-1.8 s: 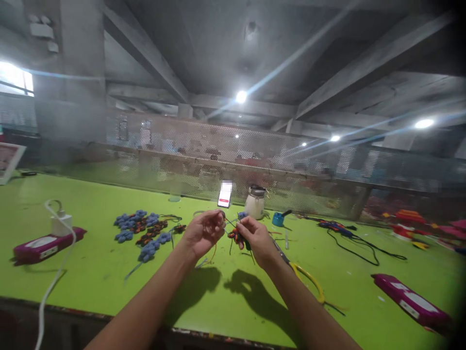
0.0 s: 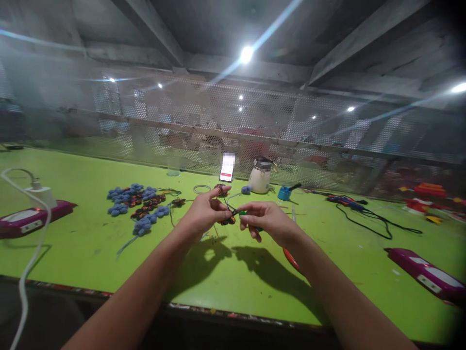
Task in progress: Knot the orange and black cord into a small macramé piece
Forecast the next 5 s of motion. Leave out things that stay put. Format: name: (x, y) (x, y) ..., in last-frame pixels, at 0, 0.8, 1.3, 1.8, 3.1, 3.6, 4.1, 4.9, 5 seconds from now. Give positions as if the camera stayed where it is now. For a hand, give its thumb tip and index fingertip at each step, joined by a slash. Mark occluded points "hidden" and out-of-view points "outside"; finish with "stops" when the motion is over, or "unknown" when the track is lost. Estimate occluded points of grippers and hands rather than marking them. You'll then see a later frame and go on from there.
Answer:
orange and black cord piece: (229, 219) (229, 210) (229, 206) (227, 204) (230, 205) (229, 205) (227, 207) stops
green-handled crochet hook: (248, 219) (241, 209) (243, 205) (250, 205) (250, 216) (251, 216) (247, 207) (256, 206) (256, 206)
left hand: (237, 214)/(232, 188) (233, 205)/(233, 189) (229, 202)/(231, 187) (226, 199)/(228, 181) (230, 202)/(233, 186) stops
right hand: (240, 218)/(235, 213) (236, 208)/(238, 205) (243, 208)/(239, 203) (247, 209)/(243, 202) (244, 208)/(241, 206) (244, 208)/(240, 207) (247, 208)/(243, 206) (253, 212)/(249, 206) (253, 213)/(249, 208)

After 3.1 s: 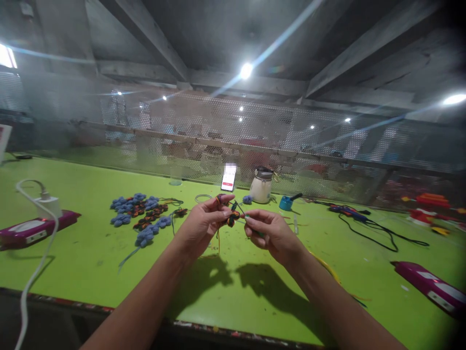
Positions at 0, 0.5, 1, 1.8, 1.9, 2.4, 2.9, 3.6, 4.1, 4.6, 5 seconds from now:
orange and black cord piece: (233, 217) (232, 216) (230, 218) (232, 220) (232, 220) (234, 221) (236, 230) (235, 223) (233, 225) (234, 229) (233, 229)
green-handled crochet hook: (253, 227) (254, 228) (250, 218) (259, 217) (259, 218) (251, 216) (250, 226) (253, 228) (252, 220) (252, 225) (252, 225)
left hand: (233, 213)/(236, 197) (237, 210)/(238, 196) (233, 211)/(235, 196) (234, 212)/(236, 197) (234, 213)/(237, 198) (237, 217)/(234, 212) (240, 226)/(231, 186) (239, 218)/(228, 196) (238, 219)/(233, 197) (242, 221)/(239, 201) (241, 221)/(237, 201)
right hand: (248, 219)/(244, 217) (247, 219)/(243, 218) (250, 220)/(246, 217) (256, 223)/(252, 218) (256, 224)/(252, 219) (253, 220)/(249, 218) (246, 225)/(238, 217) (246, 218)/(240, 209) (253, 223)/(241, 217) (260, 229)/(242, 223) (259, 229)/(242, 221)

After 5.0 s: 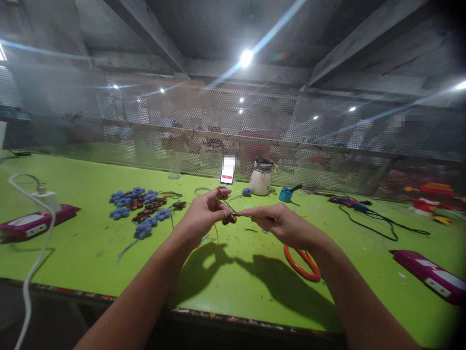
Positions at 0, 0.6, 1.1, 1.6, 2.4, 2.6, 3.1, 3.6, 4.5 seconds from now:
orange and black cord piece: (229, 220) (230, 211) (229, 211) (222, 212) (232, 214) (232, 209) (227, 214) (231, 212) (231, 215)
left hand: (237, 212)/(234, 193) (230, 212)/(232, 189) (232, 206)/(224, 184) (223, 208)/(225, 192) (232, 213)/(232, 200) (232, 207)/(234, 189) (233, 205)/(231, 204) (235, 206)/(227, 189) (232, 210)/(228, 184)
right hand: (256, 220)/(238, 212) (246, 220)/(234, 212) (243, 213)/(232, 205) (247, 220)/(230, 210) (245, 213)/(235, 201) (246, 210)/(237, 197) (243, 215)/(233, 206) (240, 210)/(236, 204) (244, 210)/(238, 203)

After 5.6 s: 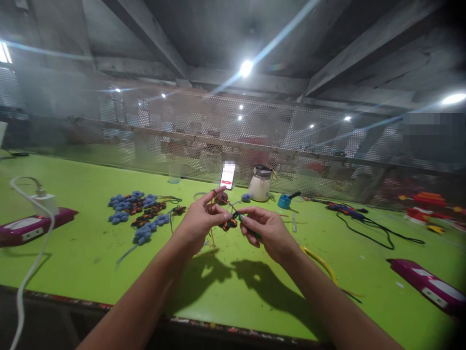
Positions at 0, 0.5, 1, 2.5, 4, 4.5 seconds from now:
orange and black cord piece: (229, 223) (228, 221) (228, 220) (232, 222) (234, 223) (232, 232)
green-handled crochet hook: (248, 227) (247, 218) (253, 217) (247, 217) (250, 216) (252, 230)
left hand: (234, 216)/(226, 189) (233, 214)/(227, 191) (232, 212)/(227, 188) (237, 215)/(236, 198) (235, 220)/(238, 202) (238, 230)/(244, 218)
right hand: (242, 218)/(237, 214) (248, 219)/(241, 215) (252, 219)/(247, 216) (246, 218)/(237, 205) (250, 219)/(238, 211) (259, 234)/(240, 228)

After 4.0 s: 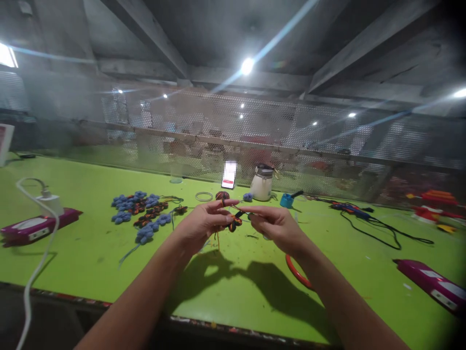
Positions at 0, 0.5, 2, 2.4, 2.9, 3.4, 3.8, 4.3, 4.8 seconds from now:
orange and black cord piece: (234, 223) (233, 232) (231, 217) (220, 218) (223, 221) (225, 219) (228, 220) (232, 217) (230, 217)
green-handled crochet hook: (250, 216) (252, 230) (243, 220) (241, 221) (240, 223) (243, 220) (244, 220) (248, 227) (251, 214)
left hand: (236, 220)/(238, 202) (239, 229)/(245, 218) (233, 214)/(234, 200) (222, 218)/(226, 210) (221, 222)/(222, 215) (226, 219)/(232, 198) (236, 218)/(233, 194) (238, 212)/(236, 195) (237, 211)/(233, 193)
right hand: (251, 219)/(238, 210) (260, 234)/(241, 228) (242, 219)/(232, 209) (254, 226)/(228, 213) (244, 229)/(228, 216) (242, 223)/(232, 212) (244, 224)/(231, 214) (242, 217)/(236, 210) (251, 216)/(242, 208)

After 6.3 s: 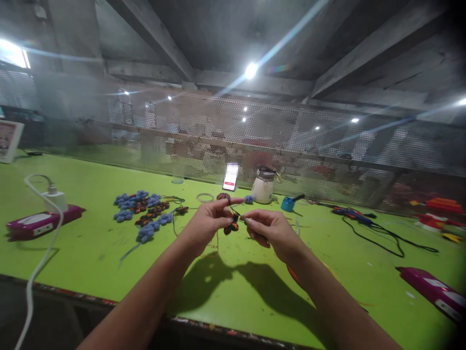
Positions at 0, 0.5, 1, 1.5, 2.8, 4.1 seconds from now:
left hand: (238, 221)/(245, 201) (241, 214)/(234, 213) (239, 217)/(229, 191) (235, 217)/(231, 195) (238, 226)/(234, 196) (240, 227)/(234, 198)
right hand: (246, 220)/(241, 220) (246, 214)/(245, 215) (249, 215)/(241, 203) (249, 220)/(238, 209) (250, 223)/(239, 213) (251, 224)/(239, 216)

